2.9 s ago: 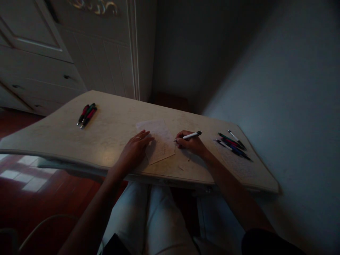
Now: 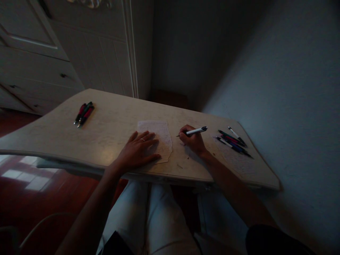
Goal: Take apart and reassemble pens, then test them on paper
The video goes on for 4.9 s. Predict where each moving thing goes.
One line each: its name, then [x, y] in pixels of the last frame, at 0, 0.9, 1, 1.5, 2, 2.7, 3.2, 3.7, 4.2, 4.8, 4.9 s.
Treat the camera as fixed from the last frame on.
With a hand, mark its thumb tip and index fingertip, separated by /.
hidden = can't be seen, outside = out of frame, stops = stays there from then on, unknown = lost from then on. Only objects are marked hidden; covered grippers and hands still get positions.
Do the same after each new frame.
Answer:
white pen with black ends: [193, 132] [194, 125] [195, 124] [185, 131] [182, 137] [190, 133] [199, 125] [191, 122] [196, 120] [208, 136] [219, 136]
left hand: [160, 156]/[158, 141] [161, 159]/[156, 137] [161, 159]/[156, 137] [161, 160]/[157, 138] [162, 160]/[156, 138] [161, 159]/[157, 138] [161, 161]/[157, 138] [160, 159]/[156, 138] [159, 154]/[156, 137] [141, 133]/[142, 131] [140, 133]/[141, 131]
right hand: [179, 135]/[181, 136] [182, 131]/[182, 124] [182, 131]/[182, 120] [177, 127]/[173, 138] [170, 142]/[170, 142] [178, 136]/[178, 138] [186, 122]/[183, 124] [186, 125]/[198, 110] [189, 124]/[200, 108] [209, 134]/[210, 124] [222, 134]/[219, 129]

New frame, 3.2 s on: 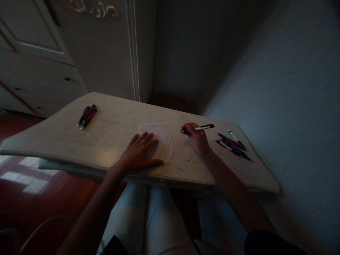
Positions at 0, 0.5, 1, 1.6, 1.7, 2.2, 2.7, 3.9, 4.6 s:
white pen with black ends: [199, 128] [191, 125] [196, 123] [207, 139] [218, 139] [222, 122] [235, 137] hidden hidden
red pen barrel: [90, 116] [90, 116] [90, 116] [90, 116] [90, 116] [90, 116] [90, 116] [88, 118] [86, 126]
left hand: [162, 163]/[158, 140] [161, 161]/[156, 140] [159, 157]/[157, 140] [142, 136]/[143, 133] [141, 135]/[142, 134] [141, 135]/[141, 133] [141, 134]/[141, 134] [83, 131]/[78, 127] [66, 130]/[70, 130]
right hand: [186, 125]/[183, 127] [186, 128]/[198, 113] [189, 127]/[200, 111] [209, 137]/[210, 127] [221, 137]/[219, 132] [228, 118]/[224, 119] [233, 138]/[232, 138] [198, 146]/[200, 156] [196, 150]/[200, 160]

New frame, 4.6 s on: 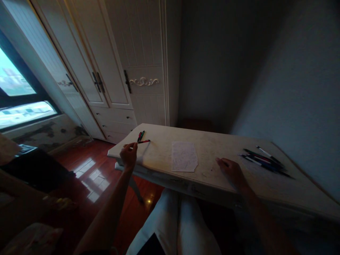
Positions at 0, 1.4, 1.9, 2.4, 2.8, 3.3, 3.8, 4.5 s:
red pen barrel: [142, 142] [187, 134] stops
left hand: [136, 143]/[136, 144] [184, 135]/[184, 135] [183, 133]/[183, 132] [184, 132]/[184, 133] [182, 131]/[182, 134] [183, 134]/[183, 133] [181, 132]/[182, 133] [180, 129]/[182, 134]
right hand: [216, 158]/[223, 168] [195, 130]/[191, 135] [197, 128]/[199, 138] [197, 127]/[199, 138] [196, 128]/[196, 137] [193, 130]/[192, 138] [191, 132]/[191, 138] [191, 135]/[191, 138]

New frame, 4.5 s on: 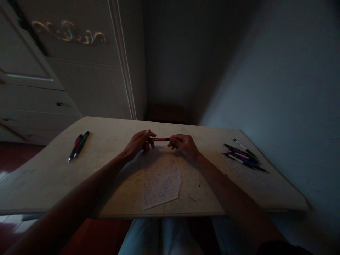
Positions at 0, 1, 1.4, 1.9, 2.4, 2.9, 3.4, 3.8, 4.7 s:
left hand: [153, 131]/[155, 137] [156, 141]/[154, 131] [150, 132]/[147, 142] [155, 141]/[152, 132] [151, 134]/[151, 134] [151, 134]/[146, 145] [153, 140]/[152, 138] [151, 135]/[146, 147] [155, 144]/[152, 142]

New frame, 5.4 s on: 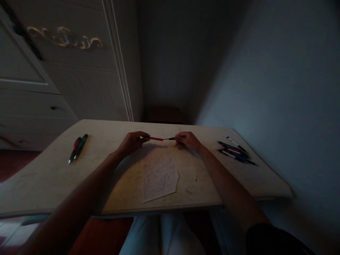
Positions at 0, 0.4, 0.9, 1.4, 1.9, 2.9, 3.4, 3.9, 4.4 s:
black pen grip section: [174, 138] [180, 139] [181, 140] [179, 140] [174, 141] [175, 142] [177, 143] [175, 141] [173, 143]
thin ink refill: [166, 140] [170, 143] [169, 145] [167, 145] [164, 144] stops
left hand: [149, 139]/[149, 138] [147, 139]/[149, 138] [147, 138]/[149, 137] [151, 145]/[151, 142] [157, 149]/[160, 146] [155, 146]/[157, 146] stops
right hand: [174, 138]/[175, 140] [179, 139]/[180, 141] [180, 140]/[181, 142] [178, 140]/[179, 143] [173, 140]/[175, 143] [175, 145]/[173, 144] [177, 144]/[175, 145] [175, 142]/[175, 142] [173, 143]/[171, 143]

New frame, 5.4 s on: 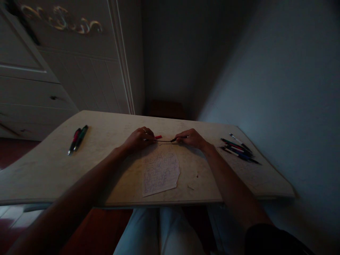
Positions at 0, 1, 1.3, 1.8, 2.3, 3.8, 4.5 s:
black pen grip section: [176, 140] [170, 140] [172, 139] [174, 135] [173, 135] [166, 136] [164, 136]
left hand: [155, 142]/[157, 142] [154, 138]/[155, 139] [154, 138]/[155, 139] [154, 138]/[154, 138] [155, 141]/[156, 142] [160, 140]/[163, 136] [157, 136]/[159, 137]
right hand: [176, 140]/[173, 139] [170, 139]/[167, 139] [172, 139]/[170, 140] [175, 134]/[173, 137] [174, 133]/[173, 138] [170, 131]/[171, 142] [169, 133]/[170, 143]

